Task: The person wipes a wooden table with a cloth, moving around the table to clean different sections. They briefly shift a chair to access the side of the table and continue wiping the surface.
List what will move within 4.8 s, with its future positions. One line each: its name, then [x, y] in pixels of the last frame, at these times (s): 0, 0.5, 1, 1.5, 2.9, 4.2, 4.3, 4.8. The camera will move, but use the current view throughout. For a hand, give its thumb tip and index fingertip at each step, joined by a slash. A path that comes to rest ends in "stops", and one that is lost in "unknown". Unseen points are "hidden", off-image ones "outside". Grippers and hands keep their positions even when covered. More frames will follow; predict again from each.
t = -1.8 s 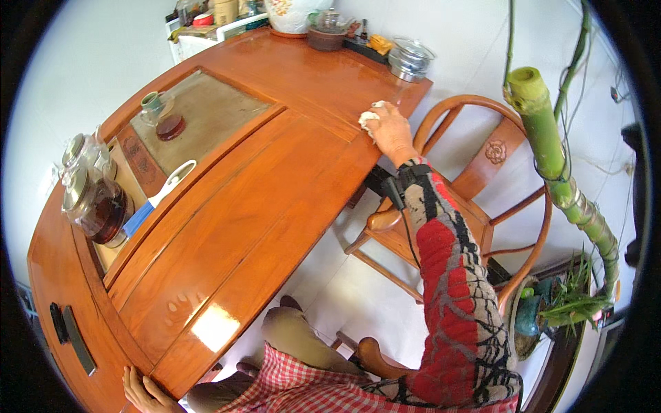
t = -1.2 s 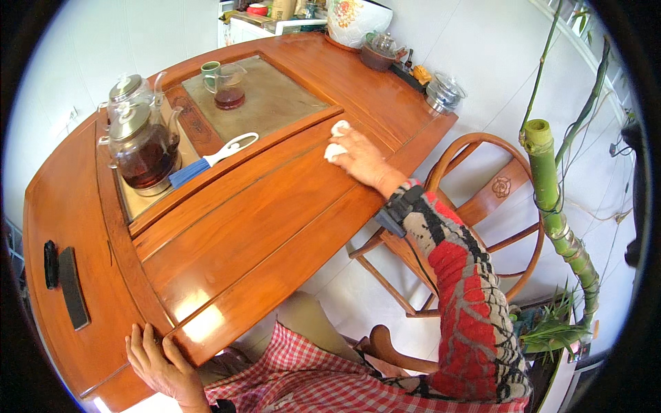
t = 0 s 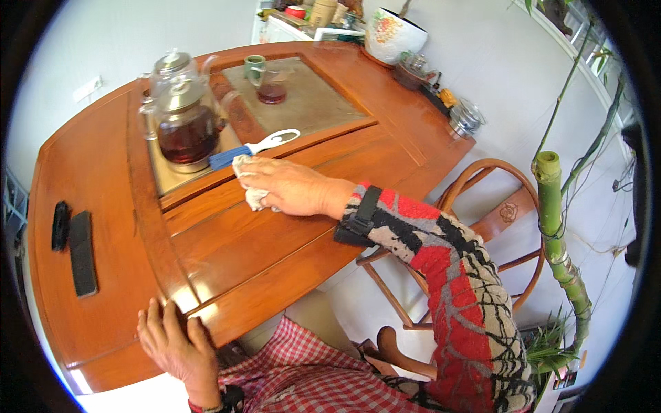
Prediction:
off-white cleaning cloth: [252, 183] [386, 126] [389, 144] [264, 208] [428, 151] [206, 299] [214, 304] [382, 201]
left hand: [187, 321]/[165, 306] [188, 315]/[167, 306] [192, 321]/[169, 310] [200, 313]/[168, 292] [168, 323]/[138, 301] [170, 316]/[141, 289] [169, 316]/[141, 290] [160, 315]/[132, 294]
right hand: [262, 200]/[244, 180] [379, 128]/[377, 115] [387, 157]/[384, 140] [265, 230]/[250, 206] [426, 156]/[429, 147] [197, 343]/[188, 322] [213, 339]/[203, 318] [378, 219]/[380, 205]

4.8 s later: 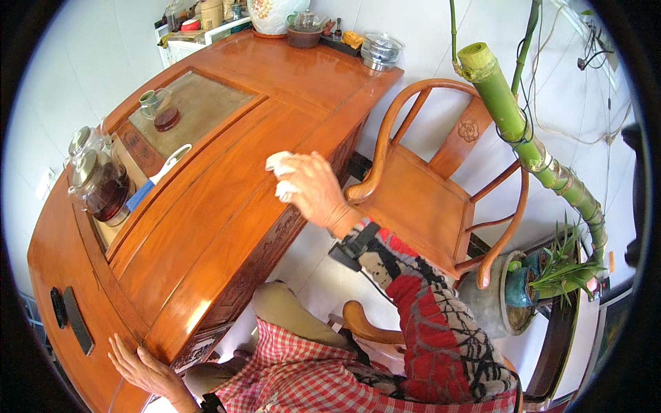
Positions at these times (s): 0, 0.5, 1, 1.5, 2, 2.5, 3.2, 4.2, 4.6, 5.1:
off-white cleaning cloth: [282, 176] [340, 109] [320, 120] [320, 99] [291, 107] [287, 107] [244, 190] [324, 117] [359, 89] [379, 82]
left hand: [136, 347]/[114, 337] [138, 344]/[115, 335] [140, 343]/[120, 334] [143, 344]/[123, 336] [143, 346]/[124, 337] [142, 341]/[122, 333] [144, 338]/[123, 329] [213, 281]/[182, 262] [213, 281]/[180, 264] [211, 286]/[180, 269]
right hand: [286, 196]/[282, 181] [340, 117]/[340, 108] [321, 132]/[317, 118] [316, 107]/[313, 93] [287, 114]/[280, 100] [287, 116]/[280, 103] [244, 214]/[229, 189] [328, 129]/[321, 114] [357, 95]/[356, 86] [379, 81]/[382, 81]

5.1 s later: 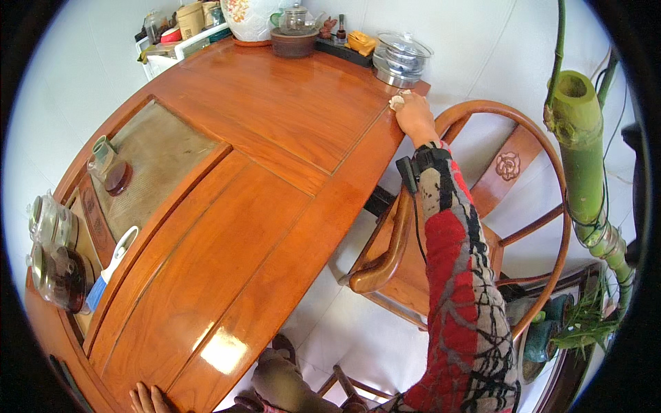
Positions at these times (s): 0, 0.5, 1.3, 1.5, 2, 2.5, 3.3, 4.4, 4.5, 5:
off-white cleaning cloth: [399, 101] [350, 111] [366, 112] [340, 128] [368, 107] [277, 114] [277, 186] outside outside hidden
left hand: [186, 411]/[153, 385] [186, 409]/[153, 385] [189, 408]/[155, 382] [190, 408]/[156, 382] [190, 409]/[156, 383] [194, 406]/[160, 382] [210, 399]/[166, 377] unknown
right hand: [398, 101]/[402, 99] [346, 126]/[342, 111] [361, 123]/[357, 108] [339, 147]/[327, 129] [359, 116]/[357, 111] [275, 127]/[271, 117] [289, 206]/[268, 183] outside outside unknown

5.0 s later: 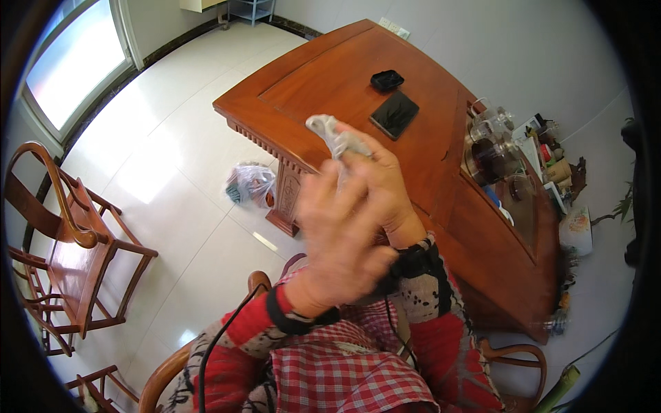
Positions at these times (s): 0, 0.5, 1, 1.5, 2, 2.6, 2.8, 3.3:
off-white cleaning cloth: [337, 139] [373, 182] [200, 140] [235, 135] [296, 182] [228, 132] [249, 147] [334, 201]
left hand: [385, 244]/[384, 193] [373, 235]/[351, 187] [206, 136]/[199, 131] [240, 130]/[233, 122] [300, 176]/[288, 168] [234, 128]/[227, 124] [259, 143]/[252, 136] [340, 204]/[330, 191]
right hand: [345, 160]/[336, 131] [406, 169]/[374, 144] [427, 212]/[430, 183] [450, 239]/[458, 220] stops

